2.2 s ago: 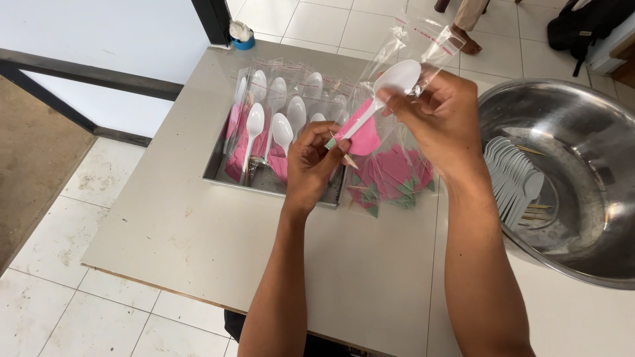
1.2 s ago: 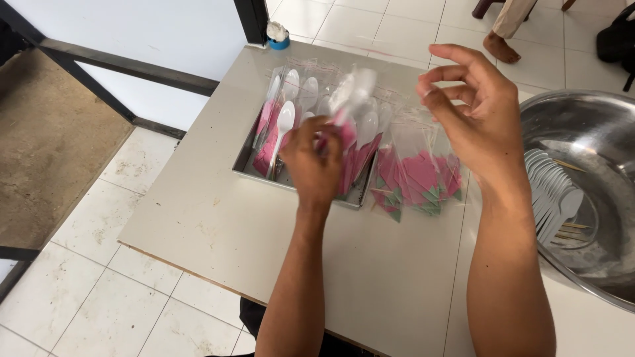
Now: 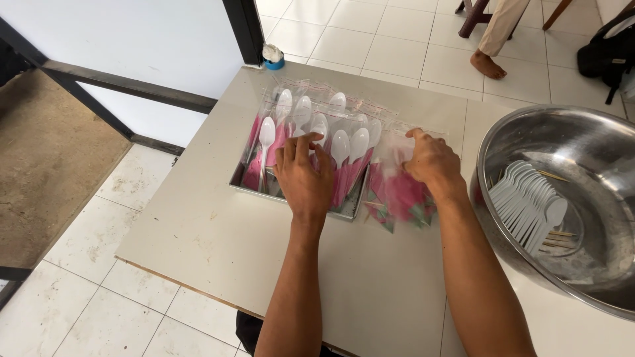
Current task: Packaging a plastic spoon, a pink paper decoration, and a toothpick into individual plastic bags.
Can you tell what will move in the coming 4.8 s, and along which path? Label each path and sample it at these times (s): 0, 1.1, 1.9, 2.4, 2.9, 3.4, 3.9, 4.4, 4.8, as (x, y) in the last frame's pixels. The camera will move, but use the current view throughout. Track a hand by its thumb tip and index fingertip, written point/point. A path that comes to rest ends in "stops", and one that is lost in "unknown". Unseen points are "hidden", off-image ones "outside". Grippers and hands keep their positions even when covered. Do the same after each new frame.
clear bag packed with spoon and pink decoration: (316, 131) (316, 128) (304, 156) stops
clear bag with pink paper flower: (400, 180) (401, 174) (381, 209) (368, 202) (356, 199) (356, 202) (353, 190) (355, 196) (343, 204)
left hand: (315, 150)/(322, 140) (319, 152)/(325, 139) (354, 152)/(361, 154) (366, 162)/(368, 155) (366, 166)/(362, 162) (370, 168)/(361, 164) (320, 142)/(357, 160) (368, 180)/(372, 178) (359, 158)/(358, 165)
right hand: (404, 160)/(411, 136) (418, 140)/(416, 132) (364, 173)/(351, 132) (375, 150)/(367, 141) (372, 145)/(362, 128) (368, 155)/(353, 124) (367, 145)/(362, 152) (385, 137)/(376, 154) (375, 142)/(360, 138)

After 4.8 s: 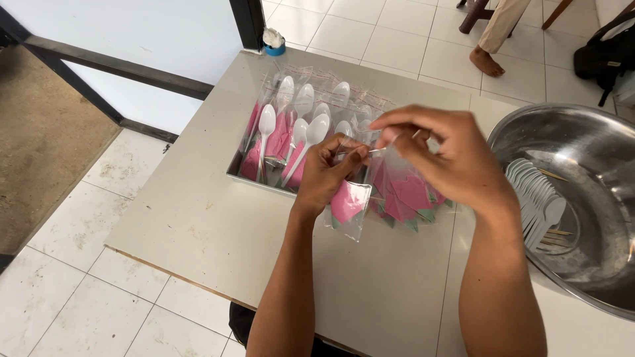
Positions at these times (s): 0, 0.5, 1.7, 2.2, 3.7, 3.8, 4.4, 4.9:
clear bag with pink paper flower: (350, 196) (351, 187) (357, 110) (328, 136) (323, 124) (325, 124) (332, 130) (329, 129)
white plastic spoon: (551, 216) (551, 216) (551, 216) (551, 216) (551, 216) (551, 216) (551, 216) (592, 209)
left hand: (366, 149)/(365, 156) (366, 151)/(358, 160) (308, 128)/(291, 105) (306, 126)/(278, 106) (290, 125)/(281, 118) (290, 125)/(281, 118) (307, 126)/(293, 115) (296, 129)/(287, 121)
right hand: (388, 132)/(372, 128) (365, 155)/(358, 144) (386, 135)/(368, 120) (369, 163)/(350, 137) (409, 99)/(399, 115) (409, 108)/(403, 116) (551, 182)/(554, 183) (621, 191)/(631, 188)

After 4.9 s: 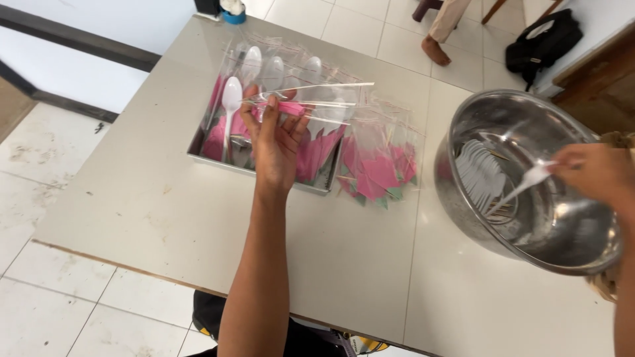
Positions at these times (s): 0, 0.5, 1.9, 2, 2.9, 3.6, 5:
clear bag with pink paper flower: (306, 103) (294, 98) (348, 84) (352, 84) (254, 110) (245, 105) (250, 123)
white plastic spoon: (526, 184) (465, 138) (366, 83) (371, 77) (252, 92) (242, 98) (252, 101)
clear bag with pink paper flower: hidden hidden (381, 163) (381, 163) hidden (374, 165) (345, 159)
left hand: (271, 101)/(258, 92) (261, 99)/(261, 84) (314, 116)/(301, 95) (321, 114)/(312, 95) (273, 118)/(270, 104) (238, 115)/(212, 95) (333, 114)/(336, 122)
right hand: (548, 168)/(555, 166) (536, 144)/(540, 143) (373, 74)/(418, 25) (378, 71)/(424, 28) (322, 96)/(321, 68) (374, 140)/(380, 102) (339, 121)/(345, 101)

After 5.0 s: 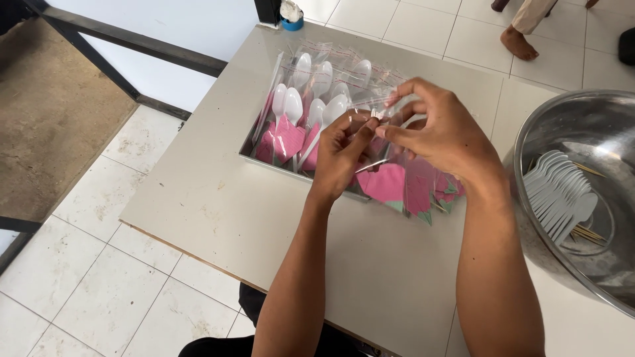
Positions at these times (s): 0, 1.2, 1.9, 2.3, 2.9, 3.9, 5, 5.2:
clear bag with pink paper flower: (385, 171) (382, 146) (400, 74) (352, 108) (346, 104) (343, 105) stops
white plastic spoon: (580, 212) (580, 212) (580, 212) (580, 212) (580, 212) (580, 212) (522, 142) (440, 120)
left hand: (375, 123)/(378, 132) (387, 132)/(383, 127) (330, 104)/(312, 89) (299, 101)/(281, 80) (305, 102)/(294, 92) (304, 102)/(293, 97) stops
right hand: (379, 131)/(388, 110) (404, 108)/(395, 104) (437, 80)/(421, 67) (368, 135)/(346, 113) (394, 119)/(372, 115) (607, 170)/(607, 165) (612, 151)/(626, 148) (501, 128)/(501, 125)

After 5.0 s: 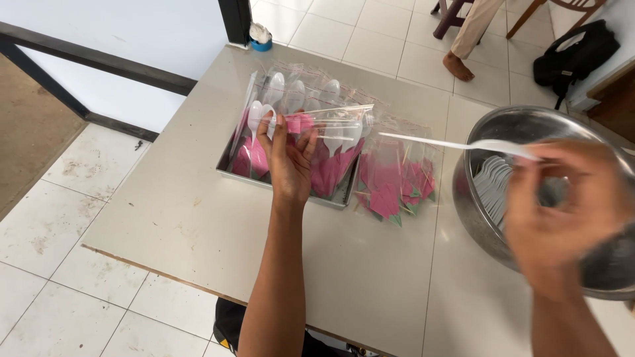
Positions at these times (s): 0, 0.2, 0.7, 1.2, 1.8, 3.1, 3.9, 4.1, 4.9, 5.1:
clear bag with pink paper flower: (317, 121) (317, 119) (321, 114) (347, 100) (386, 105) (348, 128) (317, 142) stops
white plastic spoon: (471, 146) (406, 129) (319, 123) (353, 103) (392, 105) (354, 119) (316, 134) stops
clear bag with pink paper flower: (385, 192) (385, 192) (385, 192) (385, 192) (385, 192) (385, 192) (385, 192) (385, 192) (384, 189) (378, 213)
left hand: (281, 119)/(273, 114) (279, 117)/(274, 111) (278, 116)/(277, 116) (295, 122)/(295, 116) (340, 129)/(335, 123) (273, 128)/(250, 103) (277, 132)/(263, 123) (280, 133)/(263, 124) (276, 125)/(257, 111) (280, 125)/(265, 107)
right hand: (536, 150)/(545, 147) (455, 134)/(455, 132) (359, 120)/(350, 110) (387, 110)/(374, 86) (402, 86)/(463, 47) (379, 99)/(374, 86) (320, 174)/(309, 160) (308, 181)/(300, 171) (384, 148)/(387, 136) (388, 146)/(386, 143)

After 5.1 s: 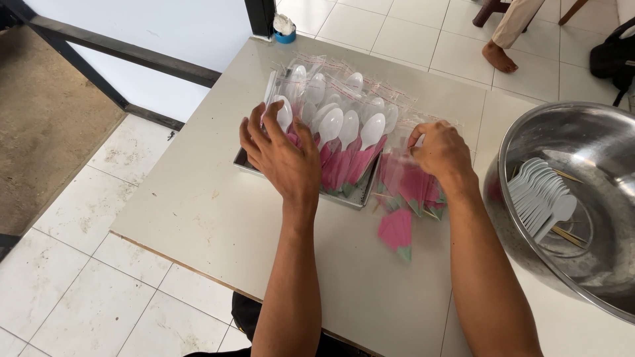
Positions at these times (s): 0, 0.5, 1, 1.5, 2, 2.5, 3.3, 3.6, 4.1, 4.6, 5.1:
clear bag with pink paper flower: (397, 218) (393, 229) (403, 213) (370, 194) (375, 186) (372, 187) (378, 124) (374, 90) (345, 119) (343, 114) (332, 114)
left hand: (295, 124)/(280, 105) (300, 122)/(292, 103) (307, 122)/(304, 106) (387, 157)/(393, 153) (387, 156)/(385, 152) (383, 151)/(377, 155) (364, 132)/(347, 109) (323, 117)/(301, 99) (306, 117)/(289, 93) (300, 116)/(295, 110) (288, 118)/(292, 109)
right hand: (411, 147)/(409, 144) (400, 166)/(398, 156) (408, 158)/(399, 150) (386, 133)/(381, 117) (394, 132)/(396, 94) (382, 152)/(379, 130) (419, 116)/(428, 121) (420, 102)/(397, 92) (368, 152)/(347, 122) (414, 141)/(400, 119) (577, 186)/(581, 172)

